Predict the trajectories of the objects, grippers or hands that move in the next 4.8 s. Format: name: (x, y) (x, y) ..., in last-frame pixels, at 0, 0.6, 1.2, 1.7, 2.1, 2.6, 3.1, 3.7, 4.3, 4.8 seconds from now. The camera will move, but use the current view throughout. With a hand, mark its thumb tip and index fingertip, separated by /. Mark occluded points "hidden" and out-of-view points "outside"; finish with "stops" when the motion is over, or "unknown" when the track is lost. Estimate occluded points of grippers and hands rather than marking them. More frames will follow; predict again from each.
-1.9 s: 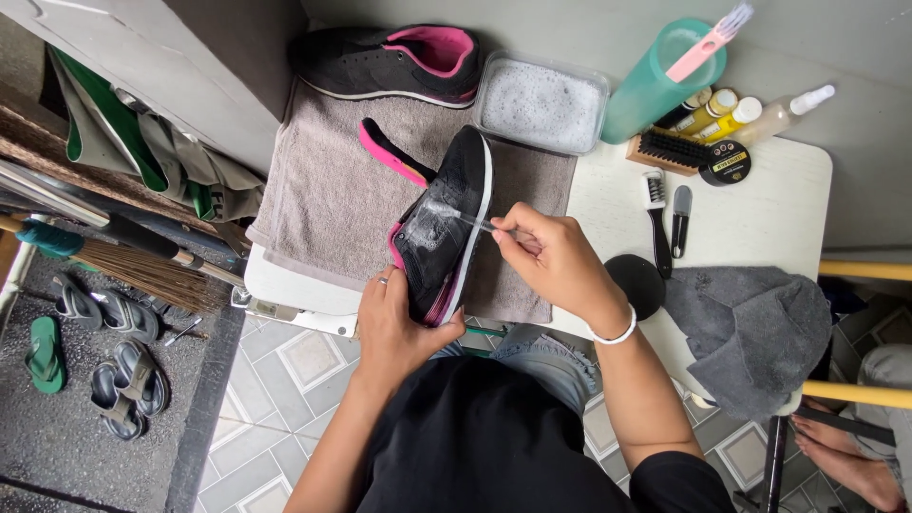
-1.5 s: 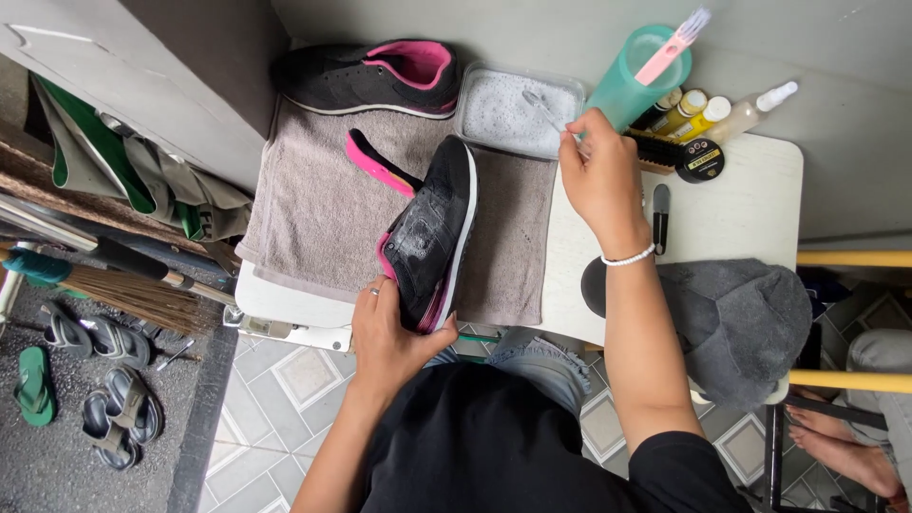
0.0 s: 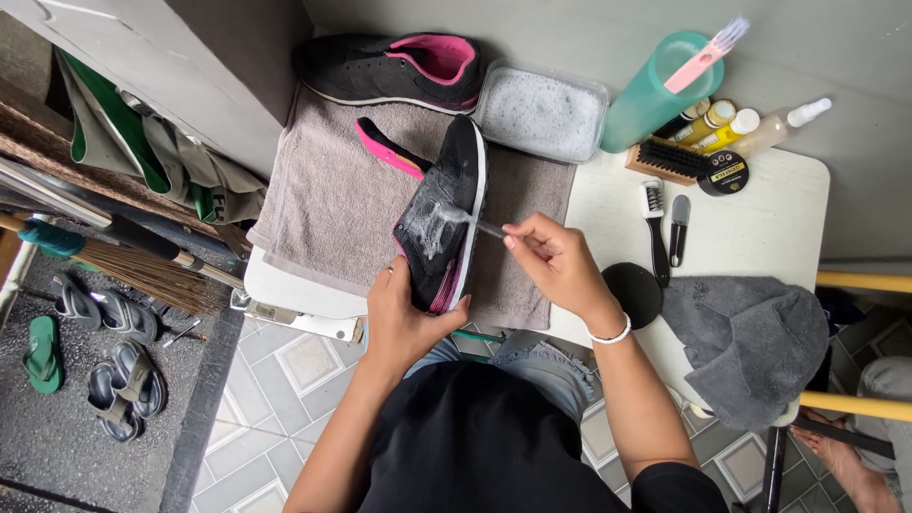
gray toothbrush: (482, 225) (486, 234) (468, 264) (563, 116) (559, 128) (469, 227) (475, 204) (472, 215) (459, 234) (475, 229)
right hand: (512, 243)/(507, 244) (513, 248)/(510, 248) (494, 270)/(493, 273) (575, 131)/(573, 133) (575, 138)/(573, 139) (488, 243)/(482, 244) (501, 218)/(503, 224) (499, 227)/(500, 233) (490, 246)/(488, 250) (498, 241)/(496, 246)

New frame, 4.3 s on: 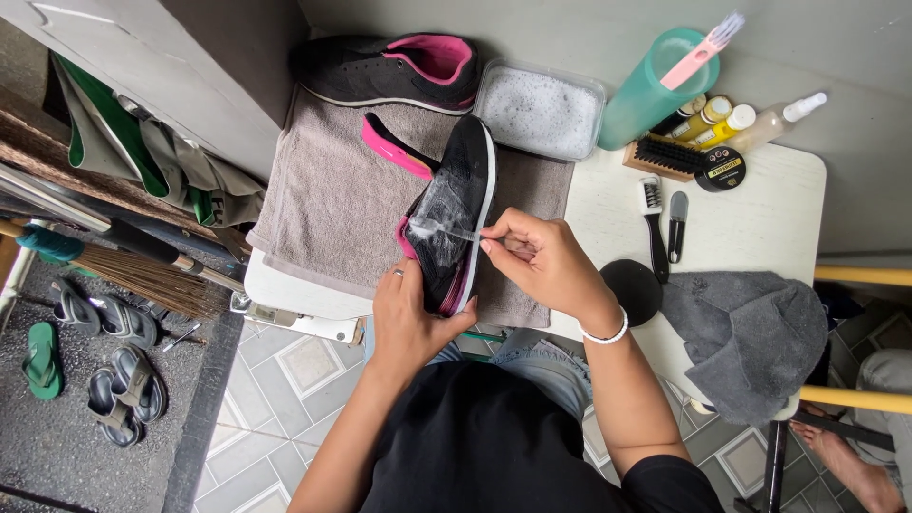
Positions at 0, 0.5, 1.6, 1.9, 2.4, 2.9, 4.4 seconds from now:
gray toothbrush: (460, 234) (476, 228) (579, 142) (574, 128) (497, 218) (496, 223) (502, 214)
right hand: (491, 245)/(490, 249) (499, 240)/(498, 245) (597, 160)/(596, 159) (581, 136)/(584, 135) (518, 235)/(512, 228) (517, 238)/(513, 241) (526, 232)/(521, 233)

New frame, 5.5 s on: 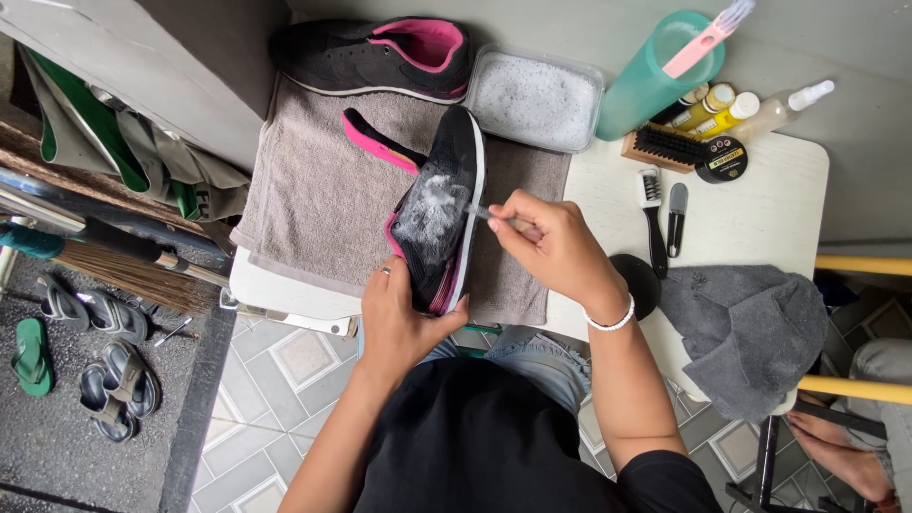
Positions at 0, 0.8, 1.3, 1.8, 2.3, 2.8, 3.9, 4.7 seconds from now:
gray toothbrush: (480, 212) (463, 257) (483, 245) (487, 224) (480, 221) (483, 228) (482, 248) (469, 228)
right hand: (501, 224)/(503, 238) (487, 271)/(480, 258) (506, 253)/(505, 238) (514, 243)/(507, 235) (500, 239)/(492, 227) (503, 245)/(493, 233) (511, 263)/(495, 251) (487, 241)/(472, 226)

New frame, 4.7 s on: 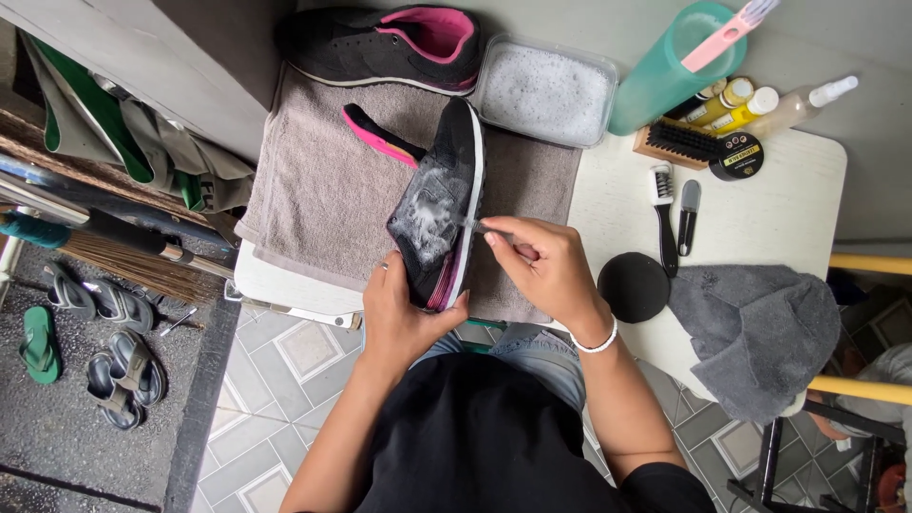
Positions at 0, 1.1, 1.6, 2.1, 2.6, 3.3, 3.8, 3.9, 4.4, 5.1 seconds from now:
gray toothbrush: (476, 225) (571, 95) (481, 218) (477, 215) (486, 222) (502, 209) (485, 255) (498, 227) (487, 243) (474, 249)
right hand: (494, 239)/(479, 224) (597, 119)/(589, 111) (507, 235)/(496, 231) (499, 229)/(495, 236) (512, 235)/(504, 243) (528, 233)/(521, 236) (513, 268)/(507, 271) (523, 249)/(516, 249) (510, 259)/(506, 264) (498, 262)/(492, 267)

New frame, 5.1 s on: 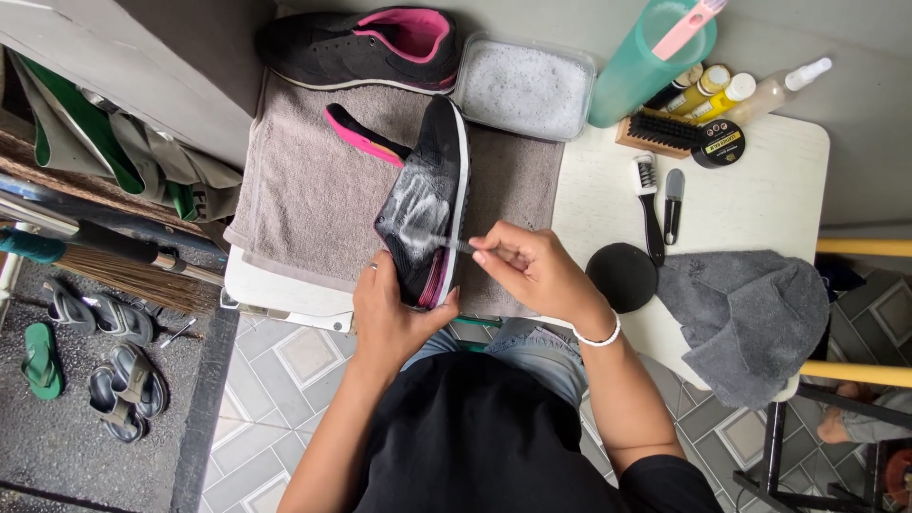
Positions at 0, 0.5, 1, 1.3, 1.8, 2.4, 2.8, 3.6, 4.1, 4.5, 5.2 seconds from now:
gray toothbrush: (459, 245) (459, 207) (470, 210) (476, 224) (462, 235) (473, 243) (460, 258) (453, 244) (479, 206) (458, 257) (456, 250)
left hand: (458, 297)/(400, 272) (459, 295)/(405, 277) (460, 295)/(406, 277) (458, 294)/(406, 275) (459, 294)/(406, 274) (457, 295)/(401, 271) (460, 293)/(401, 269) (462, 293)/(406, 274) (459, 293)/(405, 273) (460, 294)/(403, 270) (465, 293)/(418, 284)
right hand: (483, 256)/(477, 262) (490, 223)/(484, 225) (492, 223)/(486, 225) (501, 239)/(493, 239) (490, 246)/(484, 250) (504, 252)/(498, 251) (485, 275)/(481, 280) (477, 263)/(474, 268) (502, 228)/(499, 235) (483, 273)/(477, 273) (484, 270)/(477, 272)

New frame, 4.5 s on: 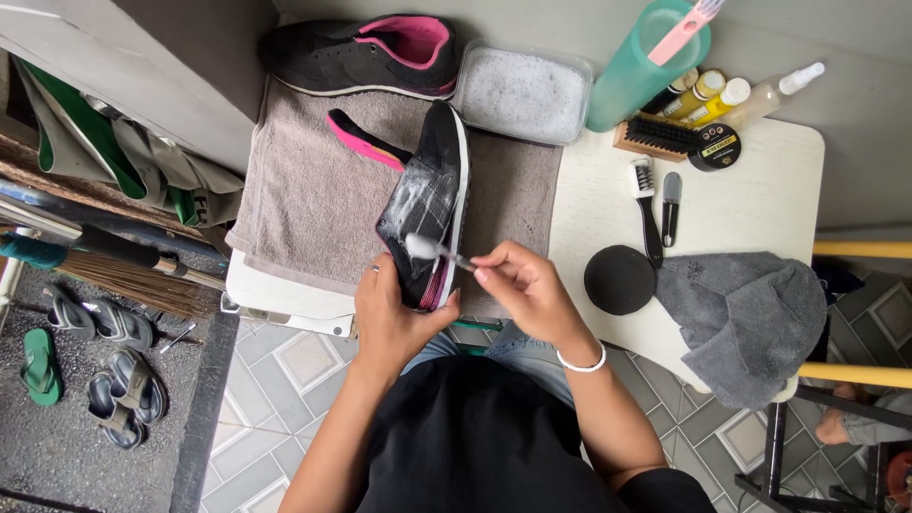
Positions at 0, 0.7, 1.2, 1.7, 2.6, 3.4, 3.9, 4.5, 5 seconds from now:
gray toothbrush: (457, 259) (456, 252) (469, 217) (483, 215) (483, 214) (461, 258) (468, 264) (465, 255) (461, 227)
left hand: (460, 296)/(403, 272) (465, 295)/(418, 286) (466, 297)/(421, 289) (462, 296)/(417, 292) (462, 294)/(413, 283) (463, 297)/(417, 288) (461, 292)/(410, 284) (461, 294)/(410, 282) (464, 296)/(418, 292)
right hand: (483, 274)/(477, 275) (483, 272)/(477, 274) (488, 237)/(489, 243) (511, 239)/(505, 236) (509, 239)/(500, 237) (489, 272)/(483, 271) (490, 279)/(485, 277) (490, 272)/(485, 271) (486, 244)/(479, 246)

